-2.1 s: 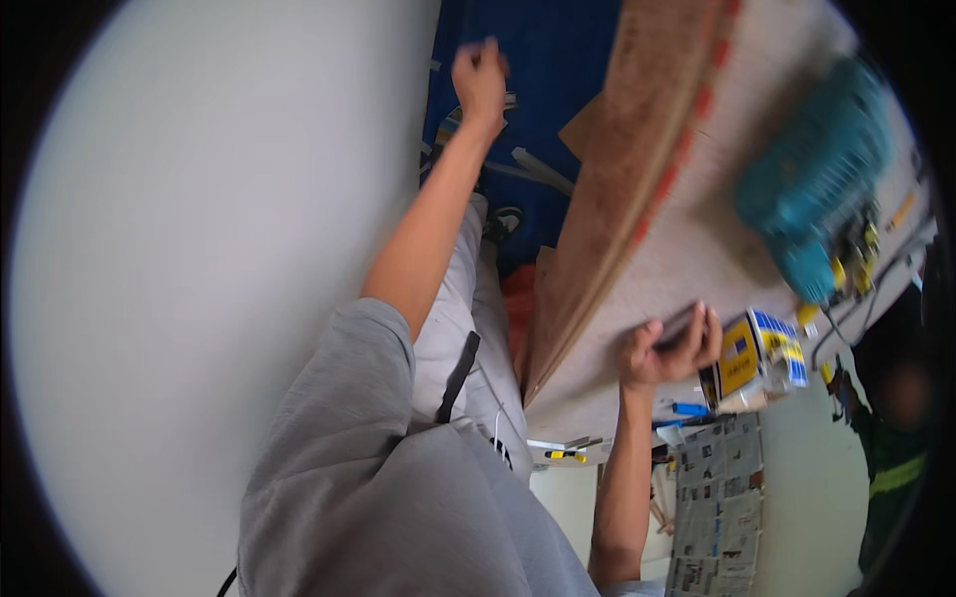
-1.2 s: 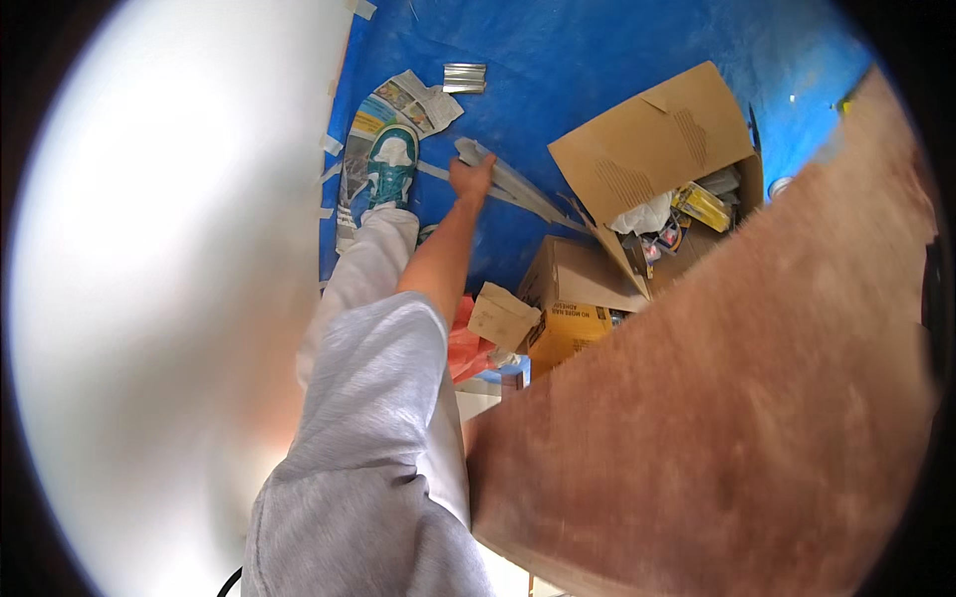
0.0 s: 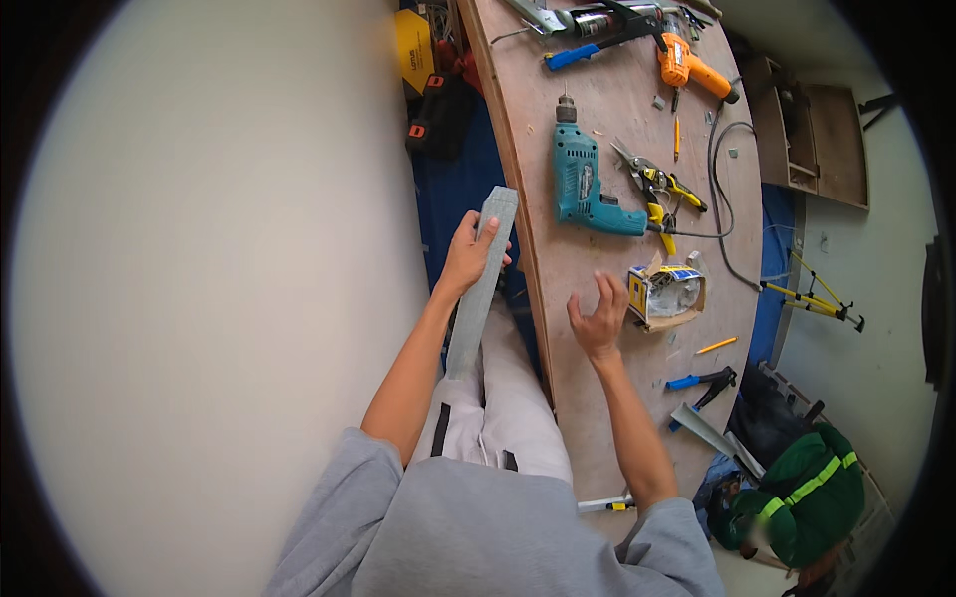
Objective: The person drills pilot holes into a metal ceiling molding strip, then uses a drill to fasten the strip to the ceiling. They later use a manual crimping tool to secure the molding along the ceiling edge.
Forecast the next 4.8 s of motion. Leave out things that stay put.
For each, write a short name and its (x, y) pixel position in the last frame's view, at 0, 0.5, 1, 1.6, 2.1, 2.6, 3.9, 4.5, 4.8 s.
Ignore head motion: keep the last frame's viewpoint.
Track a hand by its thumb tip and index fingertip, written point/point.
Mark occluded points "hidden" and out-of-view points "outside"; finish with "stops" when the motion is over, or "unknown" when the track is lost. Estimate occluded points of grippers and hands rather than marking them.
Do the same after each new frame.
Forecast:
gray metal molding strip: (480, 284) (487, 267) (479, 265) (454, 291) (448, 293) stops
teal corded power drill: (580, 179) (581, 177) (618, 231) (606, 281) (595, 296) (585, 302) stops
left hand: (495, 214)/(495, 227) (532, 226)/(525, 244) (532, 248)/(525, 267) (532, 268)/(518, 284) stops
right hand: (575, 295)/(598, 267) (589, 231)/(608, 166) (656, 290)/(652, 248) (652, 341)/(644, 286) (642, 351)/(633, 298) (628, 355)/(623, 295) (618, 375)/(616, 304) (626, 372)/(620, 295) (626, 371)/(619, 295)

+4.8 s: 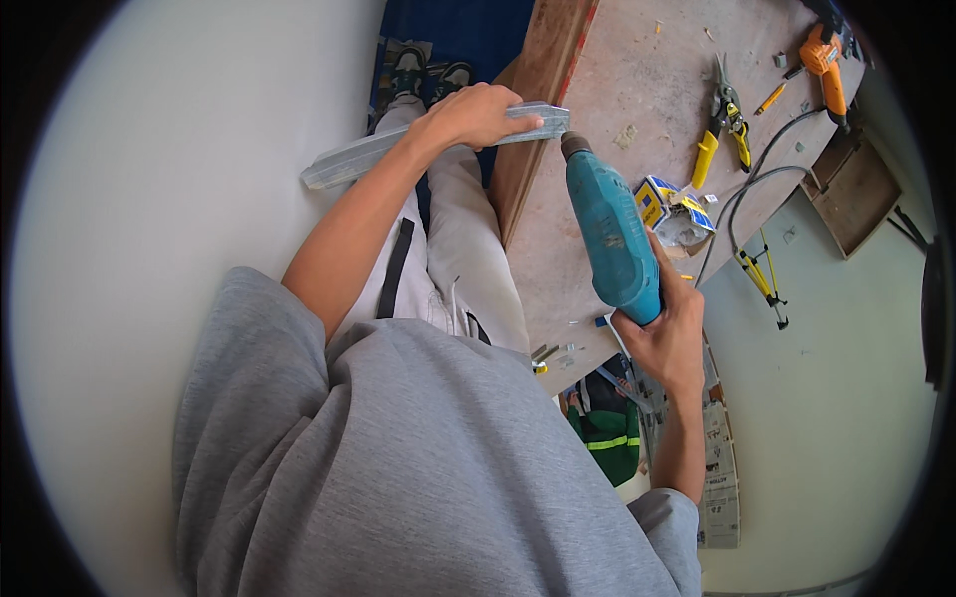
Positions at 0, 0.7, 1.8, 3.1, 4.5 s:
teal corded power drill: (611, 230) (617, 222) (602, 199) (604, 204) (605, 209)
right hand: (621, 316)/(650, 226) (628, 302)/(654, 221) (605, 303)/(642, 226) stops

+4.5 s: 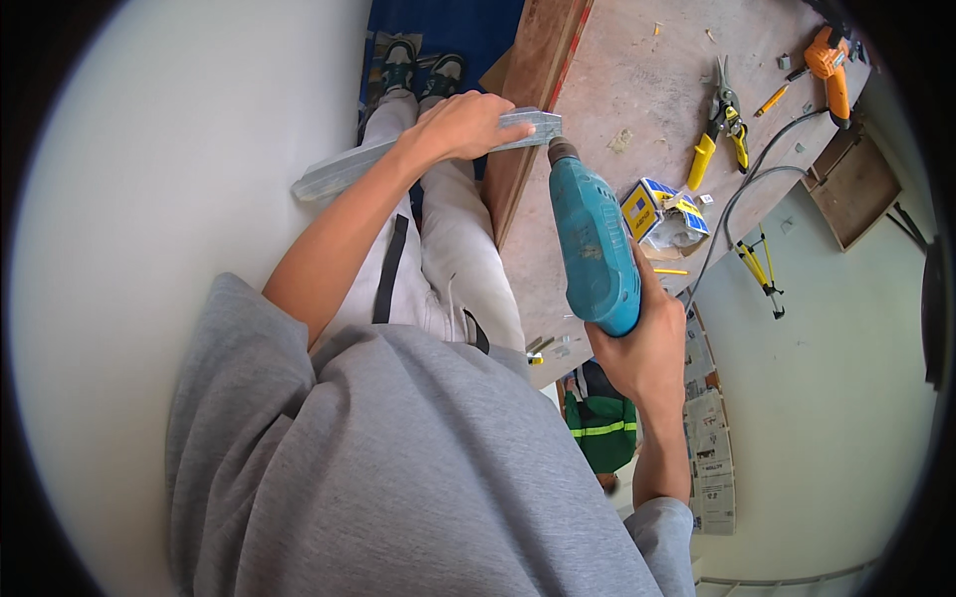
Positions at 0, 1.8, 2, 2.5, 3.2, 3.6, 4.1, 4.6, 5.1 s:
gray metal molding strip: (421, 149) (386, 381) (381, 388) (351, 443) outside hidden (206, 452) (401, 394) outside
teal corded power drill: (593, 239) (754, 221) (745, 217) (734, 204) (736, 243) (736, 243) (733, 189) (813, 303) hidden
left hand: (529, 133)/(503, 125) (442, 347)/(389, 302) (417, 364)/(373, 323) (370, 425)/(351, 427) outside unknown
right hand: (595, 316)/(632, 238) (722, 212)/(753, 197) (712, 208)/(747, 197) (706, 204)/(737, 200) (505, 264)/(553, 251) (598, 273)/(618, 264) (707, 197)/(732, 177) (749, 292)/(769, 266) (820, 492)/(832, 460)

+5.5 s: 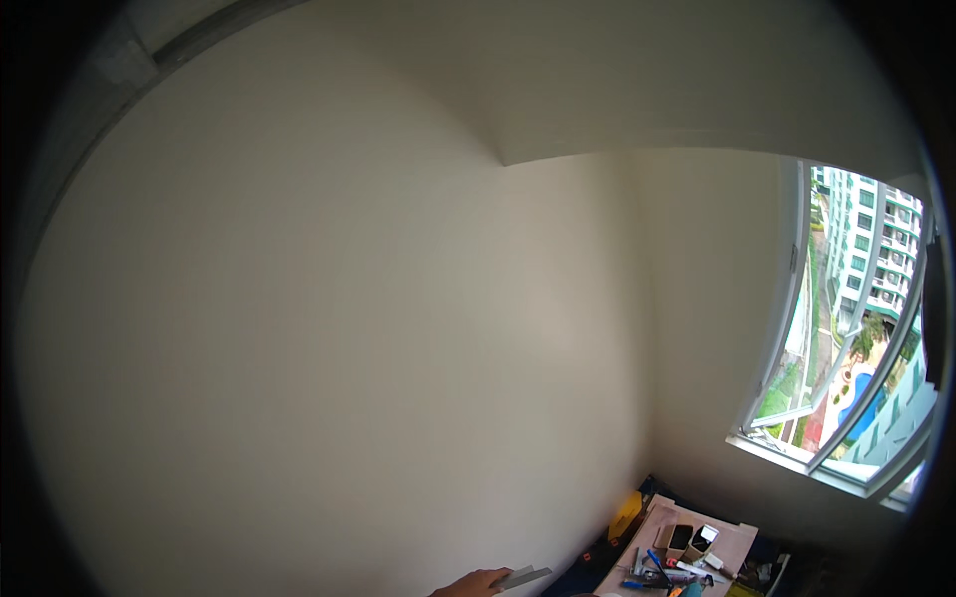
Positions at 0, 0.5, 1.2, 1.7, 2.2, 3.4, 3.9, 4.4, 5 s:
gray metal molding strip: (505, 584) (292, 272) (289, 3) (257, 4) (250, 7) (292, 166) (427, 197) (394, 223) (322, 272)
teal corded power drill: (693, 591) (629, 541) (600, 503) (612, 507) (593, 496) (561, 367) (584, 300) (587, 277) (591, 283)
left hand: (504, 590)/(511, 569) (333, 278)/(354, 212) outside outside outside (339, 155)/(313, 119) (464, 202)/(426, 167) (474, 196)/(437, 152) (469, 188)/(437, 111)
right hand: outside (626, 567)/(631, 559) (619, 540)/(619, 526) (616, 552)/(615, 533) (612, 563)/(613, 538) (568, 471)/(550, 428) (603, 383)/(578, 356) (606, 367)/(581, 337) (605, 366)/(580, 336)

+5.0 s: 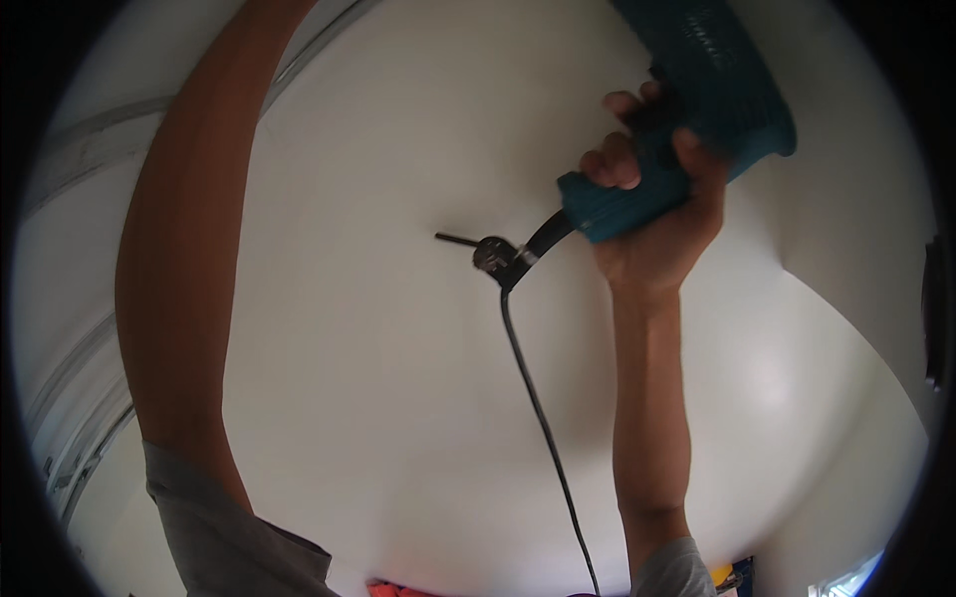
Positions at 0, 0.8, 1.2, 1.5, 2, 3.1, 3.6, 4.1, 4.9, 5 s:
gray metal molding strip: (323, 39) outside outside outside outside outside outside outside stops
teal corded power drill: (705, 82) (685, 63) (679, 53) (672, 52) (669, 49) (657, 41) (649, 51) (649, 45) stops
right hand: (690, 137)/(643, 89) (671, 133)/(627, 89) (663, 123)/(620, 78) (655, 121)/(610, 77) (654, 119)/(609, 76) (644, 114)/(598, 70) (647, 117)/(609, 95) stops

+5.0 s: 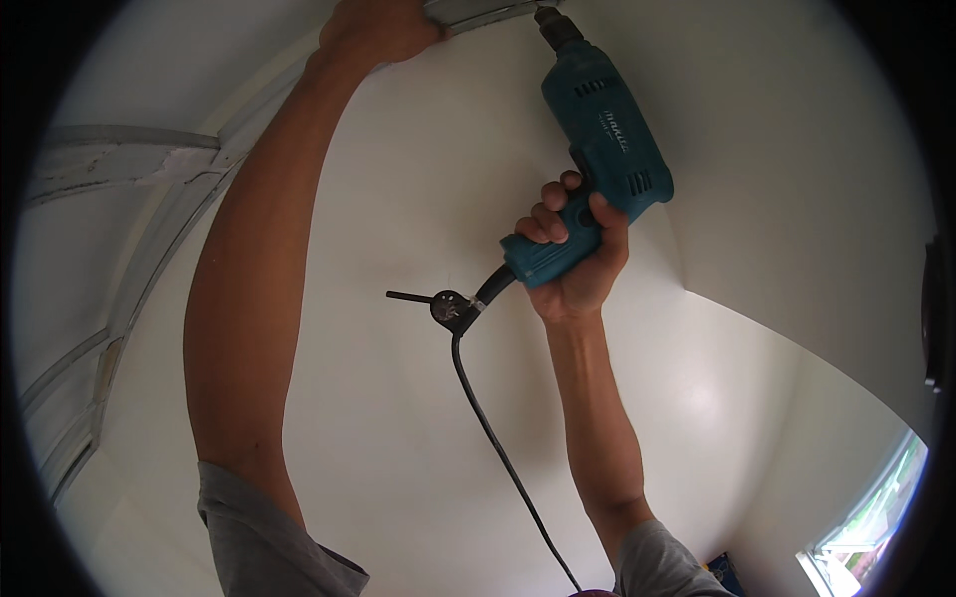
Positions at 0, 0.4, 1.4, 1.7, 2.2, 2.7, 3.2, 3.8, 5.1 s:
left hand: (434, 31)/(402, 17) (440, 36)/(409, 18) (446, 32)/(411, 16) (449, 32)/(414, 14) stops

